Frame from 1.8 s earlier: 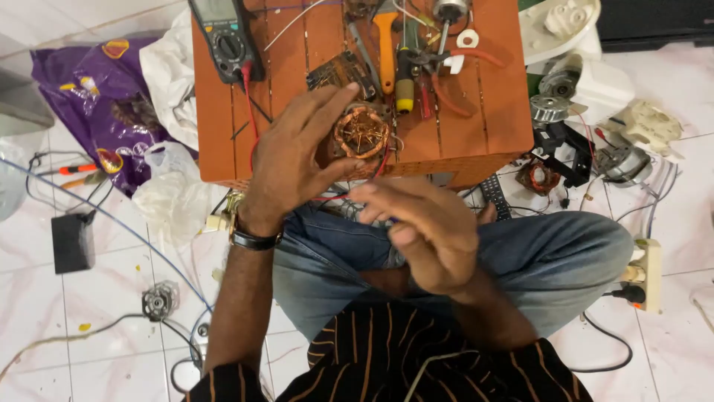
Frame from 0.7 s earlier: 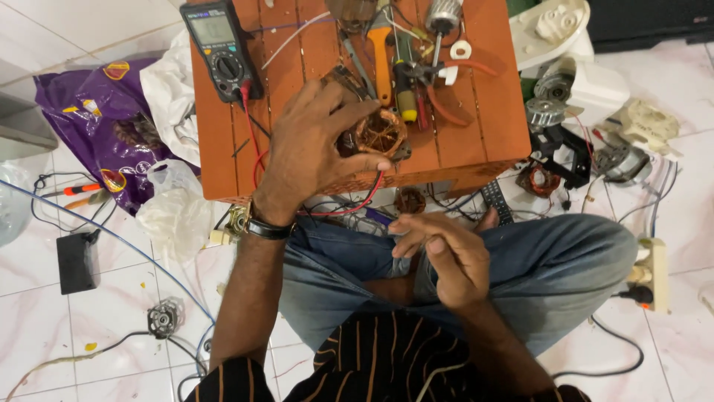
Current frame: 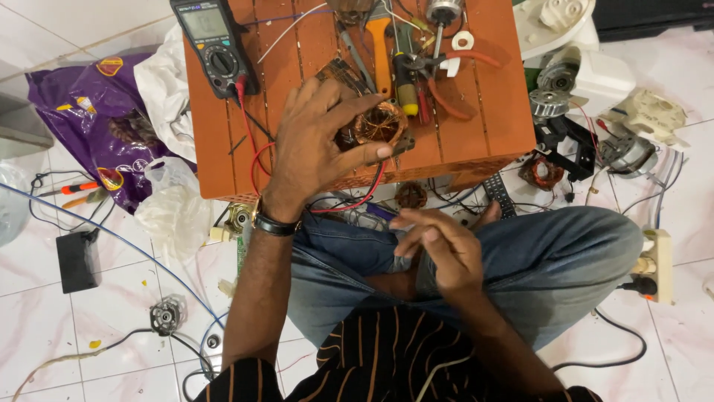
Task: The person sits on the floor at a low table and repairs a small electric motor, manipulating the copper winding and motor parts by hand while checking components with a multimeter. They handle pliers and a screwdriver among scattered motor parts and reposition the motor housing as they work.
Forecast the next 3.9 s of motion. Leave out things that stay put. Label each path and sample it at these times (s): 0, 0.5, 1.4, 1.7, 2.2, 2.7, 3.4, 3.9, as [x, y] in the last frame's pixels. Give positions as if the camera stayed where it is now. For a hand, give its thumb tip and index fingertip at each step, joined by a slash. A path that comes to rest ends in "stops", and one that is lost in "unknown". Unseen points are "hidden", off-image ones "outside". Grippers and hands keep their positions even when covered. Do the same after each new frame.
round copper-wound motor stator: [378, 124] [373, 119] [379, 112] [379, 113] [379, 116] [379, 111] stops
left hand: [394, 155]/[379, 100] [389, 138]/[371, 91] [400, 127]/[374, 82] [401, 129]/[374, 84] [401, 132]/[375, 82] [401, 131]/[375, 81] [400, 127]/[375, 73] [398, 128]/[383, 89]
right hand: [427, 231]/[407, 210] [463, 243]/[442, 230] [466, 251]/[449, 244] [437, 201]/[420, 186] [480, 210]/[477, 188] [523, 222]/[500, 209] [459, 207]/[450, 188] [437, 196]/[434, 183]

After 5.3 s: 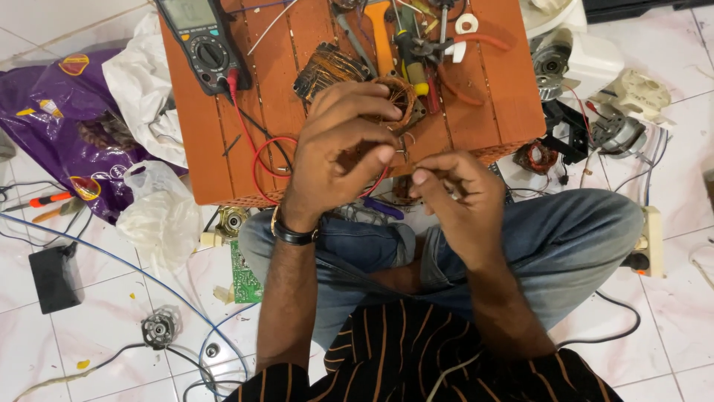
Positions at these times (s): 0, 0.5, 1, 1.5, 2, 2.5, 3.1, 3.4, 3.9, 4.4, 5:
left hand: [396, 152]/[393, 151] [392, 138]/[395, 110] [393, 136]/[391, 118] [396, 138]/[394, 123] [390, 134]/[395, 111] [390, 135]/[386, 143] [381, 136]/[371, 153] [382, 137]/[375, 153] [382, 130]/[369, 151] [379, 134]/[354, 153] [376, 131]/[381, 131]
right hand: [418, 180]/[421, 171] [460, 202]/[463, 192] [488, 184]/[493, 174] [428, 162]/[430, 162] [416, 152]/[419, 158] [402, 154]/[403, 148] [412, 145]/[396, 141] [402, 161]/[394, 157] [392, 162]/[392, 156] [396, 161]/[396, 150] [411, 154]/[412, 145]

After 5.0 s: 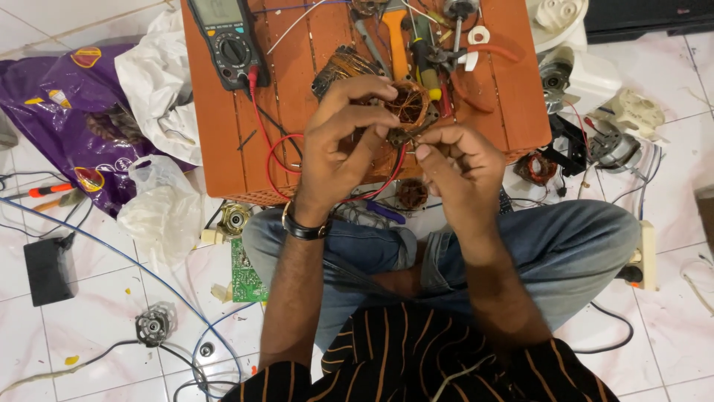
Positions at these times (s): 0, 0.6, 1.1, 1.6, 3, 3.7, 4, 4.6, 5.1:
left hand: [390, 126]/[396, 126] [404, 132]/[399, 130] [403, 131]/[398, 129] [390, 127]/[387, 114] [388, 118]/[396, 113] [387, 121]/[396, 117] stops
right hand: [422, 151]/[424, 142] [429, 140]/[430, 132] [424, 141]/[420, 137] [411, 150]/[408, 146] [442, 154]/[438, 149] [439, 154]/[432, 148] [443, 149]/[437, 142] [429, 143]/[426, 137] [418, 138]/[417, 135]

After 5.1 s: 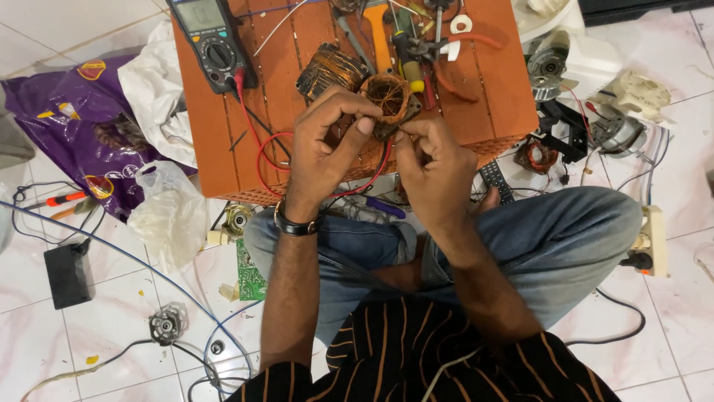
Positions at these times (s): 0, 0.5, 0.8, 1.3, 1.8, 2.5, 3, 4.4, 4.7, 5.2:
round copper-wound motor stator: [386, 99] [381, 106] [388, 110] [386, 115] [384, 114] [371, 112] [370, 113] [367, 111] stops
left hand: [368, 119]/[380, 116] [374, 107]/[374, 88] [382, 111]/[386, 107] [363, 109]/[372, 113] [375, 106]/[371, 94] [358, 56]/[360, 55] [342, 137]/[351, 101] [375, 132]/[362, 105] [380, 130]/[364, 75] [376, 130]/[358, 76]
right hand: [405, 133]/[404, 130] [397, 137]/[410, 133] [397, 138]/[411, 132] [396, 141]/[409, 132] [401, 135]/[409, 132] [384, 113]/[387, 86] [391, 84]/[383, 82] [359, 24]/[352, 38] [366, 35]/[366, 59] [340, 5]/[340, 20]

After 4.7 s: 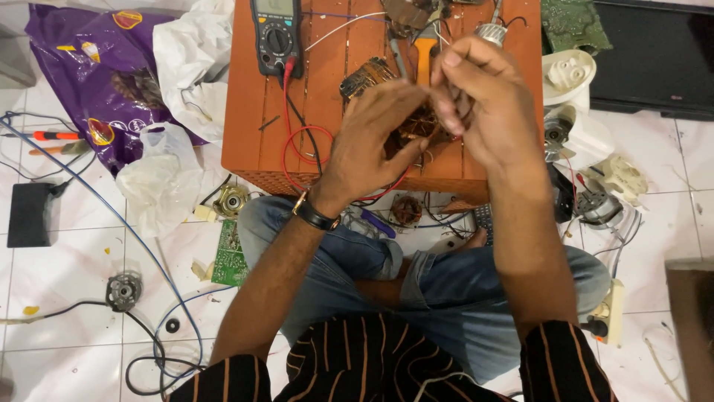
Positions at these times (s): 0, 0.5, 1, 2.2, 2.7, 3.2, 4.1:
round copper-wound motor stator: [417, 125] [417, 120] [423, 129] [427, 143] [426, 145] [425, 141] [420, 140]
left hand: [423, 143]/[424, 92] [419, 142]/[420, 91] [429, 156]/[428, 104] [435, 125]/[413, 124] [430, 126]/[419, 128] [424, 118]/[425, 115] [417, 133]/[427, 122]
right hand: [449, 57]/[442, 77] [421, 27]/[418, 39] outside [452, 126]/[451, 122] [450, 127]/[449, 124] [448, 131]/[451, 128] [443, 131]/[444, 126]

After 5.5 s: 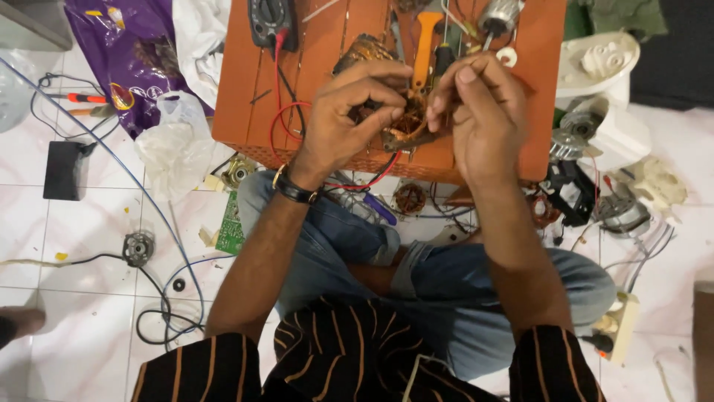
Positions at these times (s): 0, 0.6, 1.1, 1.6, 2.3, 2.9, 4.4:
left hand: [401, 114]/[402, 110] [403, 107]/[405, 98] [399, 107]/[401, 100] [401, 109]/[401, 100] [400, 104]/[404, 96] [405, 93]/[413, 90] [397, 112]/[392, 110]
right hand: [463, 71]/[452, 83] [470, 85]/[454, 90] [468, 97]/[447, 103] [420, 97]/[418, 91] [409, 111]/[405, 114] [403, 117]/[411, 111] [408, 116]/[412, 111]

